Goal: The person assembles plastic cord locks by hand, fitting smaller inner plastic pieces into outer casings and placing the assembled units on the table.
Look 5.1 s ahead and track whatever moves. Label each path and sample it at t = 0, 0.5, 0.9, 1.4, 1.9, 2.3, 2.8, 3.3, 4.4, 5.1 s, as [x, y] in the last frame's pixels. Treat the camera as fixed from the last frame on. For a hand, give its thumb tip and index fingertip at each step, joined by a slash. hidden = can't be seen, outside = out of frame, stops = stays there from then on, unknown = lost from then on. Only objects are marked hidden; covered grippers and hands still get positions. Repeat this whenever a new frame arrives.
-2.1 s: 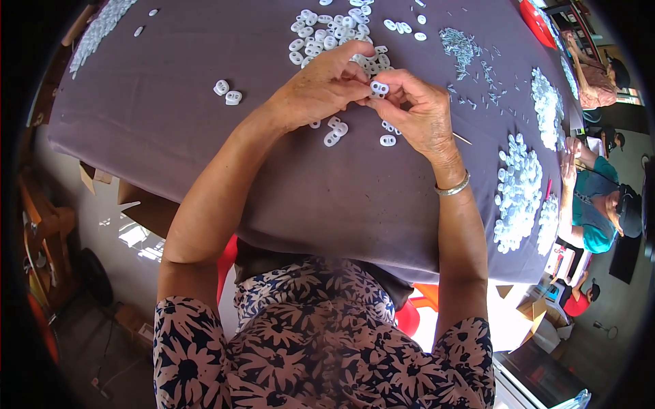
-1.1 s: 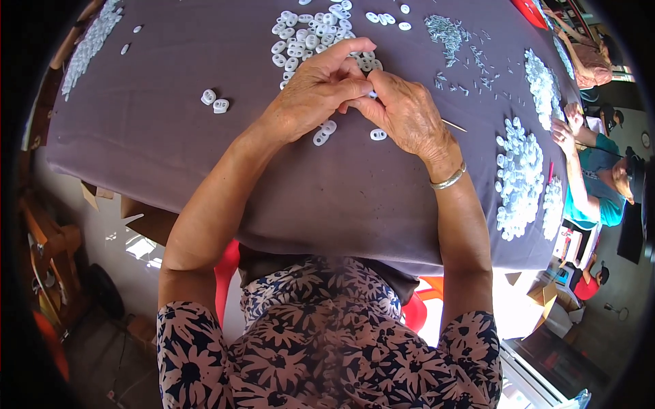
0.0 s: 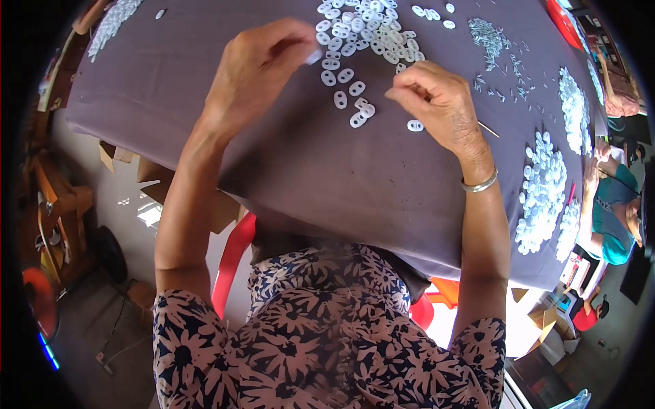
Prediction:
white oval cord lock: [313, 56] [241, 85] stops
small white inner plunger: [368, 110] [376, 97] [389, 86] [406, 73] [424, 59] [417, 60] [417, 71] [425, 76] [415, 81] [422, 81]
left hand: [307, 50]/[310, 45] [322, 79]/[331, 57] [362, 96]/[388, 71] [369, 91]/[380, 71] [420, 55]/[419, 40] [411, 63]/[414, 40] [410, 63]/[411, 48] [419, 67]/[422, 57] [409, 77]/[410, 57] [415, 78]/[415, 59]
right hand: [395, 88]/[408, 86] [378, 102]/[380, 94] [403, 86]/[397, 82] [413, 77]/[413, 76] [422, 67]/[420, 62] [422, 67]/[420, 64] [421, 74]/[420, 71] [424, 75]/[426, 68] [429, 67]/[430, 72] [470, 73]/[479, 74]

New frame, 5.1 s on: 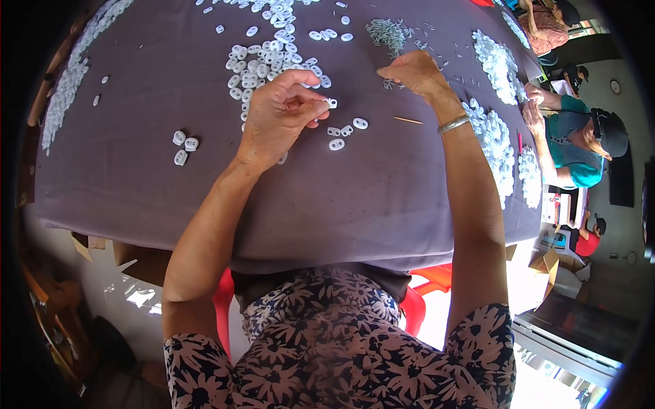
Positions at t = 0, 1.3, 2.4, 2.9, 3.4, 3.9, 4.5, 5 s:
small white inner plunger: [331, 103] [328, 100] [324, 98] [329, 94] [323, 85] stops
small white inner plunger: [334, 132] [334, 132] [334, 132] [334, 132] [334, 132] [337, 122] [340, 111] [329, 121]
left hand: [325, 102]/[321, 84] [323, 101]/[318, 75] [318, 95]/[306, 76] [323, 94]/[312, 72] [315, 85]/[307, 66] [315, 86]/[305, 66] stops
right hand: [382, 74]/[392, 72] [330, 88]/[327, 86] [327, 87]/[324, 88] [333, 83]/[329, 83] [348, 119]/[345, 117] [343, 130]/[338, 126] [354, 107]/[351, 100] [361, 131]/[360, 121]

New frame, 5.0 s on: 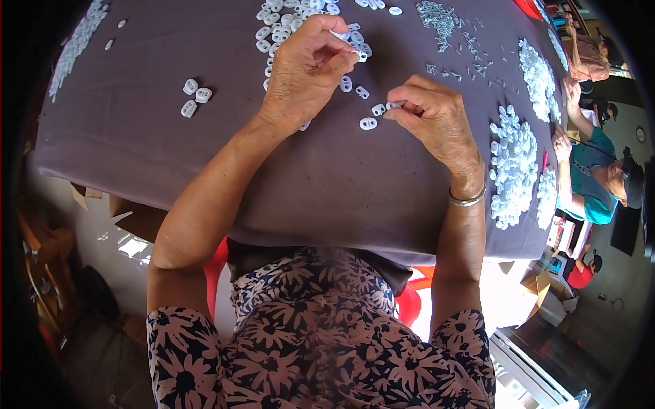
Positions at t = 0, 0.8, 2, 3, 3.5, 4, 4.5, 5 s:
small white inner plunger: [361, 56] [375, 76] [367, 79] [362, 75] [363, 81] [366, 88] hidden hidden
white oval cord lock casing: [394, 105] [401, 81] [373, 60] [367, 67] [371, 75] [369, 80] [368, 95] [368, 91]
left hand: [354, 57]/[349, 33] [367, 73]/[365, 49] [360, 79]/[352, 39] [359, 74]/[344, 34] [366, 66]/[370, 47] [367, 78]/[363, 47] [370, 85]/[378, 55] [367, 80]/[380, 53]
right hand: [394, 111]/[395, 100] [404, 80]/[398, 71] [380, 59]/[376, 53] [365, 78]/[363, 59] [363, 88]/[366, 61] [358, 90]/[367, 65] [352, 101]/[374, 93] [348, 98]/[370, 91]

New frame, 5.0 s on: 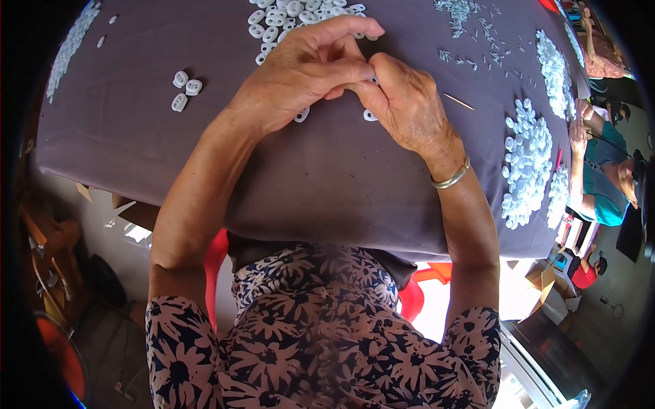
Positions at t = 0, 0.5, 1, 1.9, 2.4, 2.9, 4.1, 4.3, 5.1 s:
white oval cord lock casing: [374, 80] [226, 80] [213, 79] [193, 78] stops
small white inner plunger: [367, 81] [367, 81] [367, 81] [387, 60] [379, 58] [372, 50] [370, 60] [371, 64] [360, 53]
left hand: [372, 68]/[387, 38] [224, 69]/[226, 65] [225, 75]/[223, 57] [363, 34]/[356, 40] [370, 60]/[375, 42] [364, 55]/[367, 42] [359, 61]/[358, 57] [361, 66]/[361, 61] [355, 56]/[352, 53]
right hand: [351, 86]/[376, 80] [403, 44]/[408, 51] [389, 53]/[394, 52] [392, 55]/[385, 51] [389, 61]/[378, 53] [380, 58]/[372, 44] [472, 54]/[472, 54] [446, 52]/[447, 50] [393, 41]/[396, 34]

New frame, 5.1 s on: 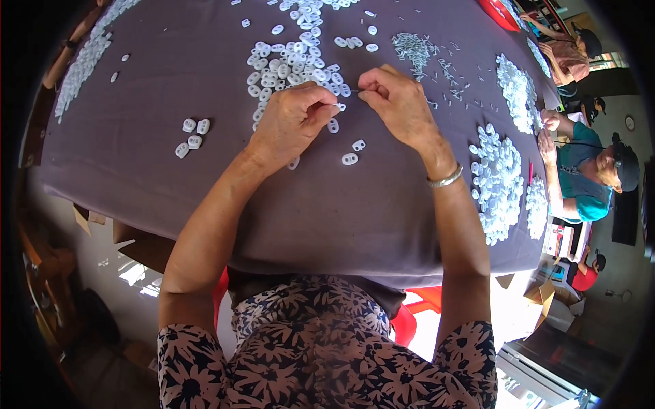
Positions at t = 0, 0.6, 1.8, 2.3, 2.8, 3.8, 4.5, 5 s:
small white inner plunger: [340, 106] [347, 106] [348, 106] [346, 101] [343, 96] hidden [340, 93] [343, 110]
white oval cord lock casing: hidden hidden hidden hidden hidden hidden [366, 81] [351, 92]
small metal spring: [355, 90] [360, 91] [349, 100] [347, 96] [343, 94] hidden hidden [344, 104]
left hand: [336, 109]/[334, 106] [340, 108]/[339, 107] [339, 108]/[340, 110] [338, 101]/[339, 107] [335, 100]/[337, 101] [311, 69]/[306, 43] [333, 93]/[326, 62] [336, 107]/[333, 72]
right hand: [367, 93]/[369, 86] [362, 88]/[360, 88] [351, 95]/[347, 93] [351, 90]/[349, 87] [352, 96]/[346, 98] [314, 135]/[311, 125] [365, 83]/[366, 79] [357, 86]/[353, 82]

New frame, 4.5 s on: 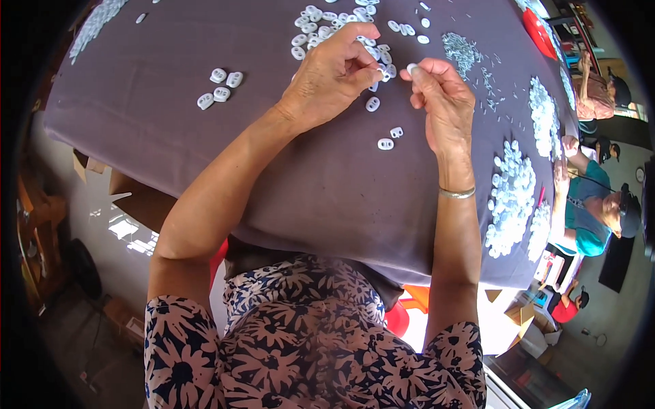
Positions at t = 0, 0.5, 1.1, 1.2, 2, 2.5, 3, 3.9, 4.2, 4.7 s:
small white inner plunger: [385, 75] [383, 93] [383, 93] [383, 92] [378, 90] [385, 91] [383, 99] hidden hidden hidden
white oval cord lock casing: [412, 70] [394, 76] [391, 79] [391, 79] [385, 81] [390, 85] [386, 92] [381, 103] [379, 106] [373, 101]
left hand: [378, 73]/[376, 41] [377, 88]/[379, 53] [374, 92]/[376, 56] unknown
right hand: [411, 71]/[412, 68] [401, 72]/[398, 68] [396, 75]/[395, 68] [396, 76]/[395, 70] [381, 92]/[386, 76] [387, 95]/[391, 75] [372, 102]/[386, 80] [365, 109]/[388, 103] [364, 111]/[382, 108] [358, 108]/[380, 109]

